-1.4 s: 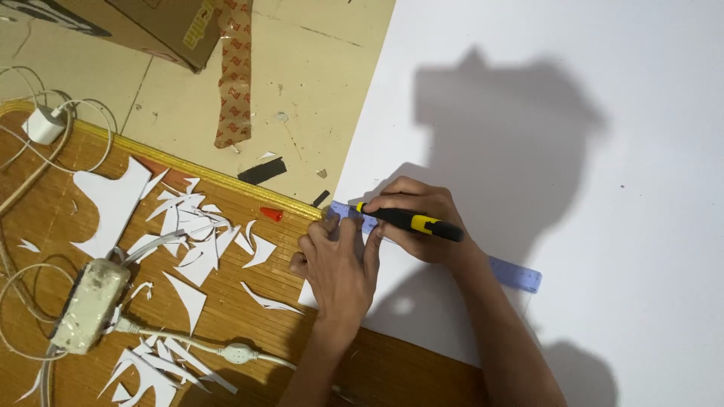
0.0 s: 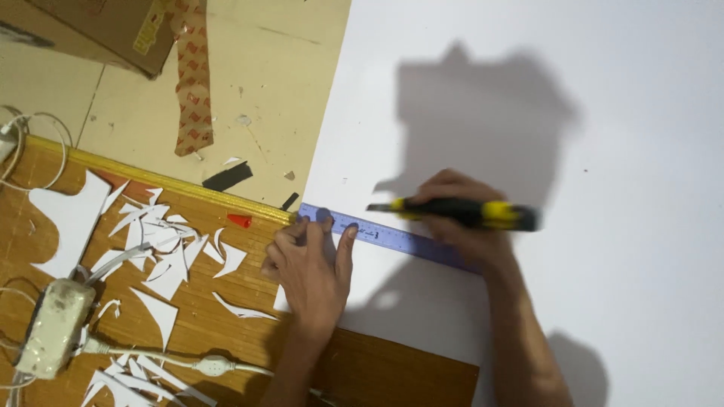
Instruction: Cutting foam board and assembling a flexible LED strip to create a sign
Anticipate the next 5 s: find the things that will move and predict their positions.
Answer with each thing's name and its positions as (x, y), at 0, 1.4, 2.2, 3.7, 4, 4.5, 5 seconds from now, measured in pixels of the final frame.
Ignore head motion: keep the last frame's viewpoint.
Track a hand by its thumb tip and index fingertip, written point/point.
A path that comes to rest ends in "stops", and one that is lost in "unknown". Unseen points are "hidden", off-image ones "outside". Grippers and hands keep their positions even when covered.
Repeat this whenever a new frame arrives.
blue plastic ruler: (396, 240) (334, 238) (334, 236) (391, 253) stops
black and yellow utility knife: (458, 211) (336, 216) (331, 221) (398, 233) (396, 240) (407, 243) (431, 252)
left hand: (353, 227)/(329, 231) (347, 242)/(316, 245) (344, 242)/(320, 248) (373, 250)/(327, 247) (384, 253)/(326, 250) (381, 255)/(312, 238) (384, 256)/(319, 243)
right hand: (422, 223)/(418, 207) (338, 226)/(356, 223) (339, 233)/(357, 225) (406, 244)/(411, 231) (405, 255)/(420, 245) (423, 259)/(422, 244) (462, 269)/(441, 244)

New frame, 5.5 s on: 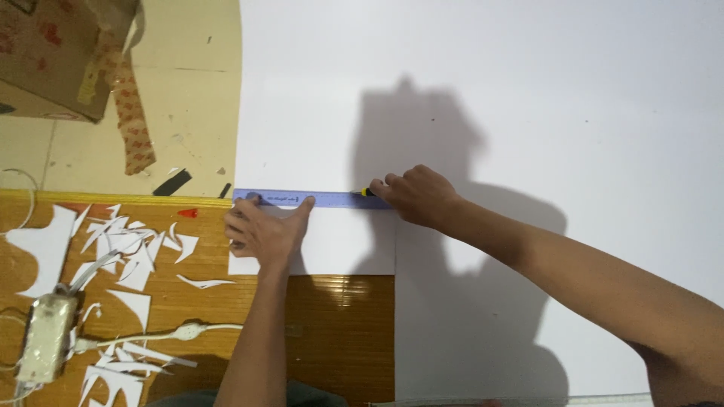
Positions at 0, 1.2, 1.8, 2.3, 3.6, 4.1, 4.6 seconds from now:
blue plastic ruler: (319, 199) (314, 197) (311, 197) (309, 194) (356, 191) (469, 232) (451, 239)
black and yellow utility knife: (374, 191) (406, 190) (417, 190) (415, 189) (526, 223) (521, 244) (521, 244)
small white foam board rectangle: (321, 239) (321, 239) (321, 239) (321, 239) (321, 239) (321, 239) (310, 204)
left hand: (310, 201)/(261, 202) (307, 199)/(260, 201) (306, 196)/(255, 198) (305, 196)/(254, 198) (328, 241)/(303, 226) (445, 288)/(442, 276) (259, 220)/(235, 219)
right hand: (403, 199)/(382, 184) (419, 192)/(415, 184) (428, 192)/(427, 186) (427, 190)/(422, 182) (519, 249)/(542, 222) (454, 276)/(463, 250) (367, 264)/(396, 198)

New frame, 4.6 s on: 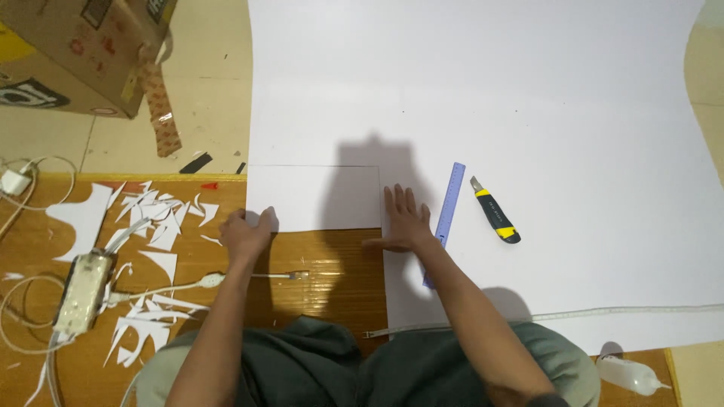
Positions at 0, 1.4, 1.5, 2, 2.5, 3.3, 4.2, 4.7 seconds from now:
small white foam board rectangle: (315, 198) (323, 217) (319, 240) (373, 258) (389, 263) (329, 278) (300, 225) (320, 225)
white flexible LED strip: (588, 310) (588, 310) (588, 310) (588, 310) (588, 310) (588, 310) (593, 272) (568, 251)
left hand: (269, 213)/(246, 216) (257, 241)/(254, 229) (248, 261)/(247, 257) (277, 260)/(274, 252) (271, 293)/(264, 266) (218, 296)/(213, 315) (230, 232)/(238, 238) (240, 246)/(252, 259)
right hand: (365, 243)/(386, 189) (399, 265)/(396, 253) (398, 288)/(387, 250) (458, 284)/(465, 303) (476, 285)/(483, 275) (465, 271)/(484, 238) (431, 279)/(425, 270) (431, 208)/(427, 195)

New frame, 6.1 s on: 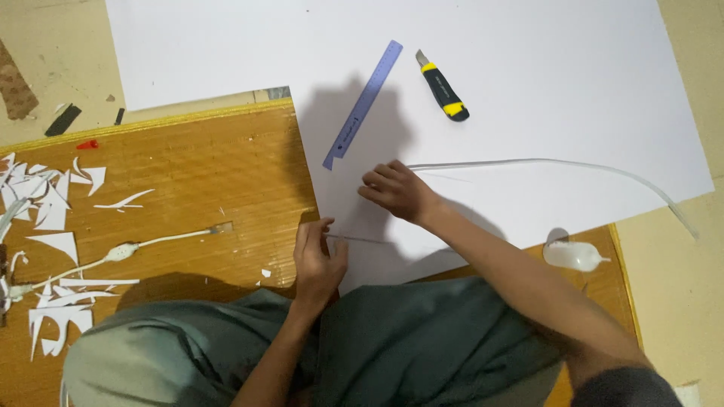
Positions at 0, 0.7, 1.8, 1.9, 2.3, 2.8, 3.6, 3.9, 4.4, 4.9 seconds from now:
small white foam board rectangle: (398, 206) (415, 214) stops
white flexible LED strip: (520, 161) (508, 223) (475, 252) (476, 250) (480, 252) (467, 242) (444, 189) (448, 186) (448, 244) (447, 247)
left hand: (338, 239)/(334, 219) (341, 226)/(338, 209) (335, 226)/(352, 192) (336, 229)/(351, 193) (339, 228)/(376, 197) (346, 222)/(372, 195) (378, 245)/(372, 200) (376, 238)/(372, 198) stops
right hand: (370, 184)/(370, 192) (383, 183)/(389, 188) (378, 227)/(374, 207) (375, 221)/(372, 208) (370, 219)/(374, 209) (402, 240)/(397, 238) (390, 233)/(389, 238) (401, 210)/(407, 209) (402, 208)/(403, 214) (409, 217)/(408, 211)

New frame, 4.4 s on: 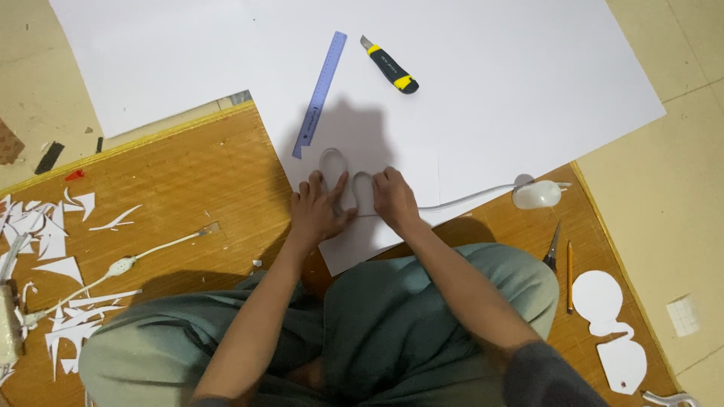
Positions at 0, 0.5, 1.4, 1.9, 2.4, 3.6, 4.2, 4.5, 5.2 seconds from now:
white flexible LED strip: (423, 208) (424, 212) (365, 172) (379, 214) (383, 212) (386, 204) (384, 194) (384, 194) (387, 181)
left hand: (355, 211)/(344, 175) (353, 210)/(342, 173) (378, 177)/(354, 183) (377, 177)/(366, 177) (381, 183)/(370, 177) (386, 192)/(382, 181) (379, 193)/(382, 175) (380, 192)/(383, 175) (379, 194)/(391, 192)
right hand: (375, 181)/(377, 187) (384, 189)/(383, 184) (383, 203)/(379, 190) (399, 208)/(395, 212) (390, 183)/(391, 172) (403, 162)/(410, 166) (392, 205)/(389, 179) (392, 215)/(392, 171) (400, 231)/(403, 206)

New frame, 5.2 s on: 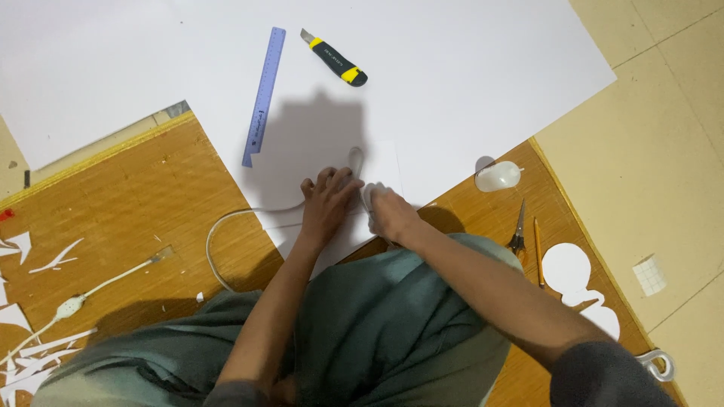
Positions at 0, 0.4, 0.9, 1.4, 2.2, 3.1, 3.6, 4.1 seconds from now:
left hand: (348, 190)/(360, 187) (350, 190)/(358, 189) (354, 192)/(358, 190) (352, 189)/(362, 184) (361, 192)/(357, 187) stops
right hand: (373, 226)/(374, 199) (391, 188)/(398, 187) (376, 173)/(380, 176) (368, 193)/(378, 184) (393, 187)/(402, 182) (395, 177)/(401, 174) (396, 180)/(402, 179) (396, 183)/(398, 180)

